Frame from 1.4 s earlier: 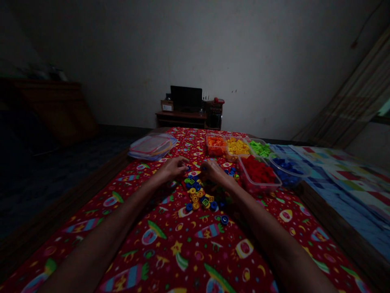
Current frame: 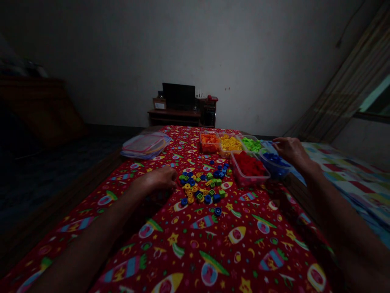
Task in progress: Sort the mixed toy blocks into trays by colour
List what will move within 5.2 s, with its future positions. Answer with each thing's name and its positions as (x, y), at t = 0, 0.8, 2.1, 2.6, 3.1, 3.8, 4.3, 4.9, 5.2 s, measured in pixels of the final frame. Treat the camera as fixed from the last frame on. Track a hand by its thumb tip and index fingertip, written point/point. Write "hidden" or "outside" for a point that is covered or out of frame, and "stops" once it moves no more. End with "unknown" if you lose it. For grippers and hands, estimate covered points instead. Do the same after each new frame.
left hand: (173, 185)/(171, 187) (180, 185)/(182, 182) (177, 181)/(176, 179) (177, 183)/(175, 185) (174, 184)/(172, 187) (180, 186)/(184, 188) (182, 187)/(185, 188) (175, 184)/(178, 185) (177, 179)/(176, 179)
right hand: (273, 145)/(271, 143) (200, 189)/(197, 189) (217, 152)/(215, 155) (214, 134)/(211, 135) (195, 185)/(193, 188) (190, 187)/(189, 185) (199, 183)/(198, 183) (193, 187)/(190, 188) (193, 191)/(185, 187)

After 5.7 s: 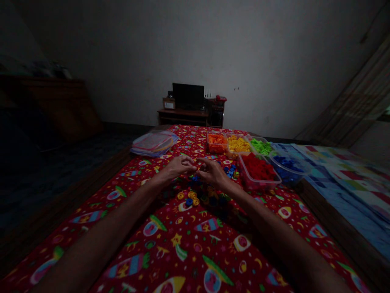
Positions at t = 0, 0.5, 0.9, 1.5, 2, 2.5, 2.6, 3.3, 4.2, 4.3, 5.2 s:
small red blocks: (202, 166) (207, 165) (205, 167) (242, 151) hidden hidden hidden hidden hidden hidden hidden
left hand: (198, 169)/(193, 166) (202, 168)/(197, 168) (203, 169)/(198, 165) (188, 180)/(187, 182) (186, 189)/(188, 191) (187, 187)/(190, 187) (187, 187)/(190, 187) (190, 183)/(191, 185) (195, 161)/(194, 168) (198, 163)/(197, 168) (193, 172)/(195, 169)
right hand: (198, 172)/(194, 162) (201, 169)/(199, 166) (202, 171)/(199, 170) (242, 151)/(239, 150) (266, 146)/(263, 146) (208, 175)/(208, 177) (206, 180)/(207, 180) (215, 161)/(210, 156) (194, 166)/(192, 168) (199, 165)/(198, 168) (240, 157)/(236, 159)

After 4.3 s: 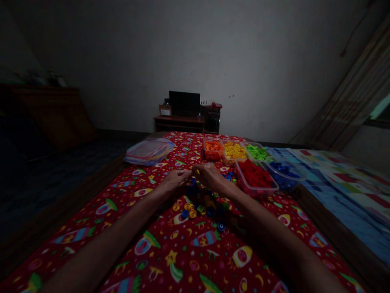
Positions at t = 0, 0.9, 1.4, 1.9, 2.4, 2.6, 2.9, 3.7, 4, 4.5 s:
left hand: (194, 171)/(194, 177) (189, 180)/(192, 177) (192, 182)/(195, 181) (192, 181)/(195, 181) (192, 181)/(195, 182) (191, 180)/(194, 181) (191, 180)/(194, 182) (192, 180)/(196, 181) (192, 180)/(196, 181) (188, 179)/(189, 179)
right hand: (196, 173)/(194, 176) (237, 163)/(233, 166) (221, 178)/(216, 176) (260, 170)/(259, 170) (263, 165)/(258, 168) (251, 152)/(249, 155) (242, 142)/(241, 148) (222, 179)/(219, 176) (214, 185)/(215, 187) (212, 188)/(210, 190)

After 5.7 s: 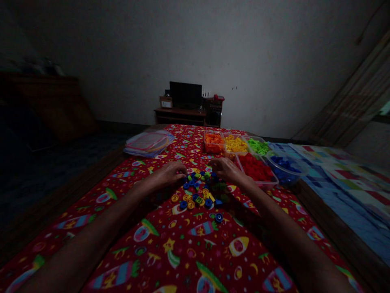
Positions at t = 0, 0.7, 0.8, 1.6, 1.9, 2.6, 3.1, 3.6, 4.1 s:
left hand: (185, 175)/(186, 177) (199, 172)/(204, 169) (201, 173)/(206, 170) (200, 178)/(205, 175) (198, 177)/(202, 175) (207, 163)/(206, 161) (194, 156)/(194, 157) (191, 161)/(192, 161) (193, 177)/(195, 174)
right hand: (216, 170)/(209, 166) (234, 170)/(227, 171) (232, 172)/(227, 173) (216, 164)/(214, 165) (215, 162)/(211, 161) (209, 167)/(205, 165) (235, 134)/(235, 137) (231, 140)/(227, 143) (215, 170)/(213, 170)

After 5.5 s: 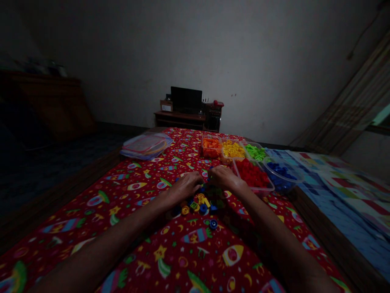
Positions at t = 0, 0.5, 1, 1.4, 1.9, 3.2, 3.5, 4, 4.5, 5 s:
small green blocks: hidden (211, 169) (234, 154) hidden hidden hidden hidden hidden hidden hidden
left hand: (200, 187)/(203, 186) (204, 172)/(201, 169) (193, 163)/(192, 166) (185, 165)/(186, 166) (191, 171)/(194, 171) (201, 171)/(197, 165) (193, 166)/(193, 164) (184, 168)/(187, 168) (185, 170)/(188, 170) (186, 173)/(189, 174)
right hand: (212, 180)/(211, 180) (206, 174)/(202, 172) (230, 157)/(228, 154) (256, 142)/(259, 140) (224, 165)/(220, 166) (201, 175)/(196, 174) (237, 154)/(231, 152) (281, 157)/(281, 157) (285, 167)/(277, 164) (225, 171)/(219, 166)

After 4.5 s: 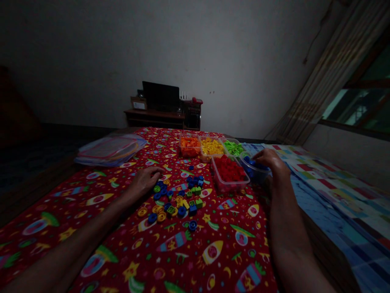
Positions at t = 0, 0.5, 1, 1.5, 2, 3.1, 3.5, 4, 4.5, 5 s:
small blue block: (191, 168) (191, 168) (191, 168) (191, 168) (190, 166) (193, 168) (198, 165) hidden hidden hidden
left hand: (160, 174)/(165, 174) (162, 177)/(166, 178) (162, 178)/(166, 179) (170, 172)/(175, 172) (191, 171)/(194, 171) (190, 168)/(190, 166) (190, 178)/(194, 176) (194, 163)/(191, 165) (187, 169)/(187, 169) (186, 184)/(189, 185)
right hand: (258, 160)/(252, 158) (203, 170)/(197, 166) (201, 176)/(194, 173) (201, 169)/(195, 169) (201, 165)/(196, 163) (191, 173)/(186, 170) (198, 168)/(194, 167) (196, 168)/(192, 168) (249, 147)/(249, 145) (192, 164)/(193, 172)

